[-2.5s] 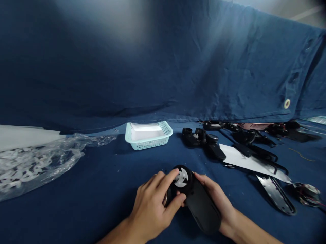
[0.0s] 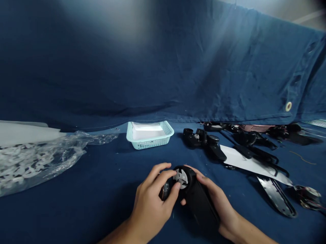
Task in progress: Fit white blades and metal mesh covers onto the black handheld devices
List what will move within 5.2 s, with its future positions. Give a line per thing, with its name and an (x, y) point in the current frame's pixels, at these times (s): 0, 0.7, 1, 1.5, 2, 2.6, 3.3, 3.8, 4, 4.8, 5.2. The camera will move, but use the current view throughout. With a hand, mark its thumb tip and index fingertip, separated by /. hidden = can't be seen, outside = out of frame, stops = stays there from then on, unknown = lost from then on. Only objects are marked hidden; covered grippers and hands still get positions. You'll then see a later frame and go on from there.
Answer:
black handheld lint shaver body: (198, 199) (198, 200) (197, 201) (200, 190) (200, 189) (201, 187) (200, 191) (201, 184) (204, 184) (202, 192) (201, 188)
round metal mesh cover with black rim: (165, 191) (165, 191) (160, 184) (158, 177) (161, 175) (162, 177) (166, 171) (160, 166) (164, 170) (170, 168) (170, 187)
white three-blade cutter: (181, 178) (181, 179) (182, 174) (187, 165) (188, 164) (187, 163) (185, 168) (183, 174) (185, 174) (186, 166) (186, 164)
left hand: (174, 184)/(177, 175) (176, 184)/(178, 179) (169, 179)/(166, 171) (161, 177)/(161, 169) (164, 179)/(164, 167) (162, 178)/(162, 173) (164, 172)/(171, 164) (156, 153)/(158, 173) (164, 157)/(161, 176) (175, 177)/(166, 155) (179, 189)/(177, 170)
right hand: (196, 175)/(186, 167) (196, 176)/(188, 166) (195, 172)/(182, 172) (198, 169)/(186, 173) (198, 167)/(186, 171) (198, 166)/(186, 171) (196, 168)/(184, 171) (202, 181)/(198, 162) (206, 188)/(205, 165) (199, 167)/(184, 171) (199, 166)/(185, 170)

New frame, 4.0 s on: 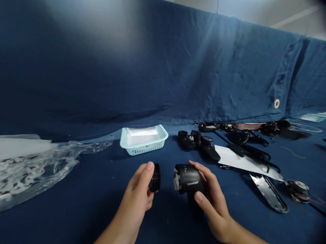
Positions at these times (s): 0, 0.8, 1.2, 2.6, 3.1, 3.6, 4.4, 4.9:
black handheld lint shaver body: (195, 188) (195, 196) (194, 192) (192, 195) (190, 198) (196, 202) (195, 196) (196, 191)
round metal mesh cover with black rim: (155, 177) (161, 175) (163, 194) (169, 209) (167, 212) (159, 207) (159, 206) (170, 213)
white three-blade cutter: (176, 180) (179, 171) (179, 169) (177, 171) (174, 174) (178, 179) (181, 175) (183, 168)
left hand: (154, 164)/(152, 184) (165, 183)/(157, 162) (172, 195)/(169, 176) (178, 221)/(179, 184) (180, 238)/(175, 186) (162, 221)/(163, 183) (160, 221)/(163, 185) unknown
right hand: (197, 192)/(195, 168) (192, 171)/(177, 176) (192, 170)/(178, 175) (192, 177)/(184, 169) (196, 186)/(182, 164) (199, 187)/(181, 168) (192, 174)/(182, 179) (194, 172)/(181, 174)

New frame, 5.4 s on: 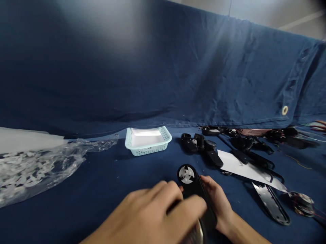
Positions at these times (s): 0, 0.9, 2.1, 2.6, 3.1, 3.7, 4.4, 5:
black handheld lint shaver body: (198, 192) (199, 182) hidden (195, 185) (194, 186) (196, 190) (195, 192) (195, 197)
round metal mesh cover with black rim: (195, 234) (175, 166) (178, 184) (182, 173) (180, 174) (182, 178) (179, 182) (177, 184)
white three-blade cutter: (186, 175) (189, 168) hidden hidden hidden hidden hidden hidden
left hand: (195, 243)/(195, 196) (177, 169)/(173, 156) (182, 168)/(184, 184) (181, 170)/(178, 167) (187, 181)/(185, 162) (190, 190)/(188, 164) (188, 199)/(184, 166) (186, 198)/(184, 167)
right hand: (196, 176)/(186, 179) (201, 167)/(196, 159) unknown

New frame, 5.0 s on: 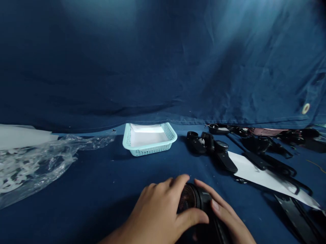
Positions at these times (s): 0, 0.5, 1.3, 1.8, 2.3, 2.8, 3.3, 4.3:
black handheld lint shaver body: (211, 218) (211, 217) outside outside outside outside (215, 213) (193, 205)
round metal mesh cover with black rim: (189, 201) (193, 198) (202, 231) (203, 240) (204, 241) (211, 217) (210, 180) (186, 177)
left hand: (203, 224)/(197, 177) (210, 232)/(198, 173) outside/(221, 219) outside/(229, 238) outside/(221, 198) outside/(232, 216) (232, 236)/(191, 176) (204, 229)/(184, 193)
right hand: (208, 198)/(194, 181) (212, 195)/(196, 179) (211, 214)/(200, 218) (204, 218)/(194, 220) (201, 213)/(191, 233) (206, 190)/outside (219, 176)/(195, 188) (209, 213)/(198, 175)

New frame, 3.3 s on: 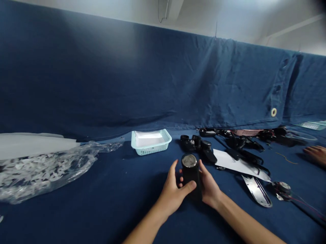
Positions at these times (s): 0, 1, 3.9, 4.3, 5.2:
black handheld lint shaver body: (192, 180) (179, 177) (174, 181) stops
round metal mesh cover with black rim: (190, 161) (175, 161) (184, 167) (184, 167) (188, 169)
left hand: (196, 183)/(179, 161) (185, 188)/(175, 173) (174, 191)/(171, 174) (174, 189)/(171, 174) unknown
right hand: (197, 160)/(181, 169) (187, 177)/(183, 160) unknown

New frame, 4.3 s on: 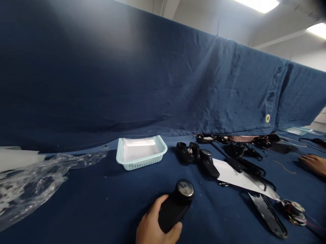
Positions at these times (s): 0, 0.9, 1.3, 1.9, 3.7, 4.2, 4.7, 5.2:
black handheld lint shaver body: (173, 209) (177, 215) (179, 219) (183, 227) (168, 225) (169, 208) (170, 211) (173, 220)
round metal mesh cover with black rim: (185, 188) (191, 193) (195, 197) (202, 208) (188, 205) (190, 203) (190, 207) (191, 207)

